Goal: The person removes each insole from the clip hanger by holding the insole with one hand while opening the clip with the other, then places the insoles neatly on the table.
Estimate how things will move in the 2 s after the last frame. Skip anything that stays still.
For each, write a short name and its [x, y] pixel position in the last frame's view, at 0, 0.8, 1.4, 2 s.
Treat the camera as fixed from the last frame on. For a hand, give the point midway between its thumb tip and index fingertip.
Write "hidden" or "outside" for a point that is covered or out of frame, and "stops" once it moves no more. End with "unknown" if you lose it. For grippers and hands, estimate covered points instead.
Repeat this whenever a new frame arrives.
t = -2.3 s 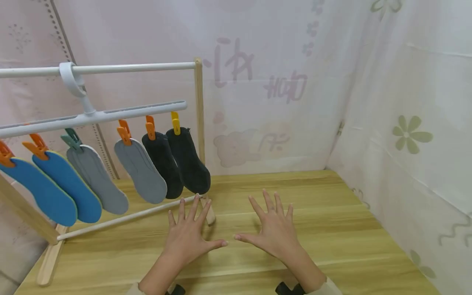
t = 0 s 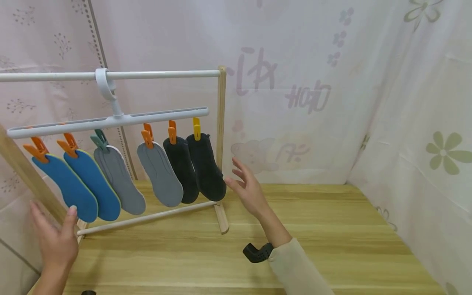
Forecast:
left hand: [60, 206] [66, 199] [70, 201] [70, 197]
right hand: [237, 168] [227, 171] stops

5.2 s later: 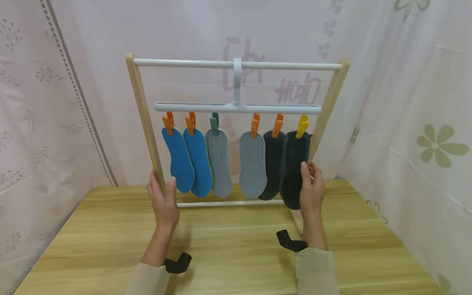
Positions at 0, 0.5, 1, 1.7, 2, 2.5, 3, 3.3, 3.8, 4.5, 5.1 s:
blue insole: [180, 161] [179, 159] [177, 161] [178, 165] [178, 165] [178, 165] [178, 165] [178, 165] [185, 177] [179, 182] [170, 185]
left hand: [171, 174] [174, 176] [173, 174] [159, 163] [170, 148] [179, 124] [178, 120] [176, 124] stops
right hand: [315, 163] [319, 164] [320, 163] [311, 157] [268, 164] [230, 176] [218, 183] [213, 184] [210, 181] [201, 188] [194, 193]

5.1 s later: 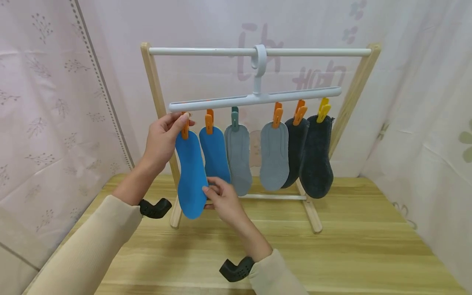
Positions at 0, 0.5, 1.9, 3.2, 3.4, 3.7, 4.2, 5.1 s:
blue insole: [192, 175] [191, 175] [189, 206] [182, 229] [181, 230] stops
right hand: [210, 184] [207, 184] [206, 209] [197, 230] [197, 230] [195, 230] [192, 231] [206, 194]

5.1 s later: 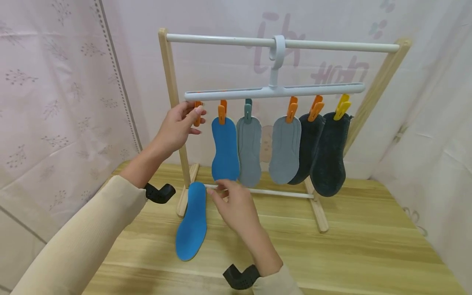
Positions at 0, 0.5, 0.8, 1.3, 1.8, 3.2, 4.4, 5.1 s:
blue insole: [225, 151] [225, 151] [225, 151] [225, 153] [222, 158] [221, 166] stops
left hand: [210, 106] [211, 106] [210, 106] [209, 108] [210, 109] [210, 109] [231, 106] [231, 104]
right hand: [219, 187] [234, 166] [243, 160] [243, 162] [240, 166] [234, 170] stops

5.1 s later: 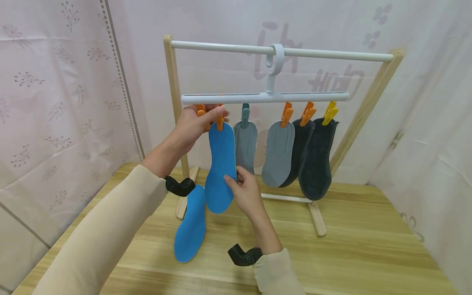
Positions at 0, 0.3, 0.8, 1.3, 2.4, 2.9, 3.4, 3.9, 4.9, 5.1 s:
blue insole: [221, 168] [221, 168] [223, 173] [221, 184] [220, 210] [217, 216] [212, 223] stops
right hand: [234, 173] [234, 174] [236, 178] [233, 190] [233, 202] [233, 205] [227, 213] stops

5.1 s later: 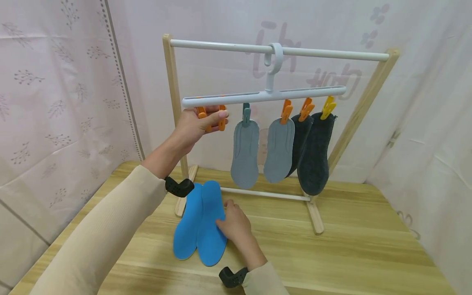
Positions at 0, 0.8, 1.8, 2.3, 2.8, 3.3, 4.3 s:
gray insole: [246, 154] [246, 154] [246, 154] [241, 159] [243, 165] stops
left hand: [232, 111] [231, 112] [232, 112] [233, 113] [234, 114] [233, 115] [242, 138]
right hand: [229, 212] [235, 184] [260, 165] [255, 169] stops

